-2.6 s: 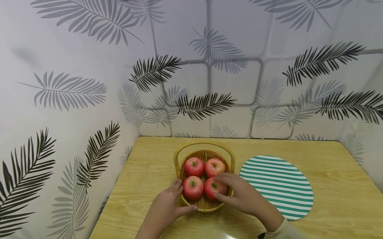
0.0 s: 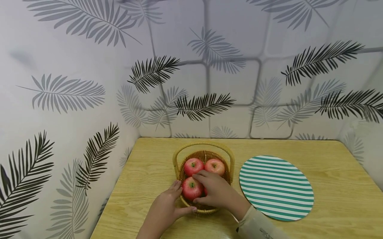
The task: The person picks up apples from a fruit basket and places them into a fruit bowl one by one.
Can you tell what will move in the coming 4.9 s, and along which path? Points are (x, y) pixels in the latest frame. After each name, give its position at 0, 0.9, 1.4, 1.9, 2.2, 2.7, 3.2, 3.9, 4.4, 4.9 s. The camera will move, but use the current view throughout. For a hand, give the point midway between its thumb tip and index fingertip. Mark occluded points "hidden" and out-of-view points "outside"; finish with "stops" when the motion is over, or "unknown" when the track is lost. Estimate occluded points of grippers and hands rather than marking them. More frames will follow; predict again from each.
red apple: (192, 189) (192, 189) (192, 188) (192, 187) (192, 186) (193, 185) (195, 184) (200, 184) (207, 186) (213, 187)
right hand: (194, 183) (192, 183) (192, 182) (192, 182) (193, 179) (193, 179) (195, 178) (200, 180) (206, 180) (211, 181)

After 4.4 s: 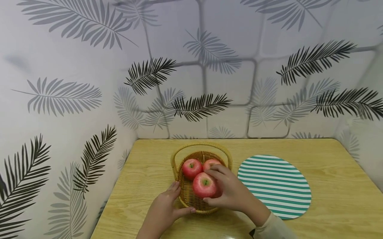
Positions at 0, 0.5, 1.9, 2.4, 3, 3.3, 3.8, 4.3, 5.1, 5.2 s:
red apple: (205, 186) (211, 187) (234, 186) (244, 180) (251, 172) (253, 170) (255, 168) stops
right hand: (204, 181) (209, 182) (231, 182) (240, 177) (246, 168) (248, 165) (251, 164) (252, 162) stops

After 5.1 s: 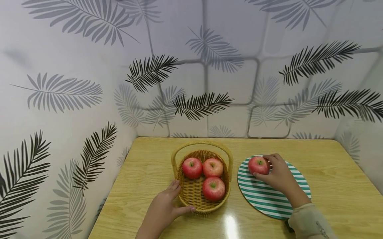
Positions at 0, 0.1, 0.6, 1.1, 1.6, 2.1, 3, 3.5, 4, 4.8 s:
right hand: (254, 161) (254, 161) (255, 161) (245, 163) (230, 173) (225, 177) (205, 176) (200, 170) (198, 168) (196, 165)

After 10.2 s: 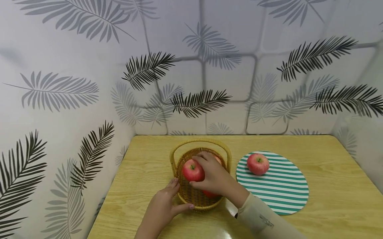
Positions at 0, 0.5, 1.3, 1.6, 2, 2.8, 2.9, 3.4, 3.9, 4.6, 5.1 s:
red apple: (193, 171) (197, 174) (204, 181) (209, 183) (215, 185) (233, 180) (235, 181) (247, 178) (262, 172) (277, 165) (283, 165)
right hand: (192, 167) (195, 169) (201, 176) (205, 177) (211, 179) (228, 176) (229, 176) (241, 173) (255, 168) (268, 161) (273, 160)

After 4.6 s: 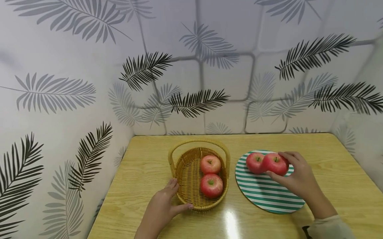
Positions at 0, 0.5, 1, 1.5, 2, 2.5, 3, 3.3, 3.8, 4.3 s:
right hand: (266, 161) (272, 159) (273, 158) (272, 159) (272, 160) (272, 160) (266, 160) (258, 164) (245, 168) (234, 174)

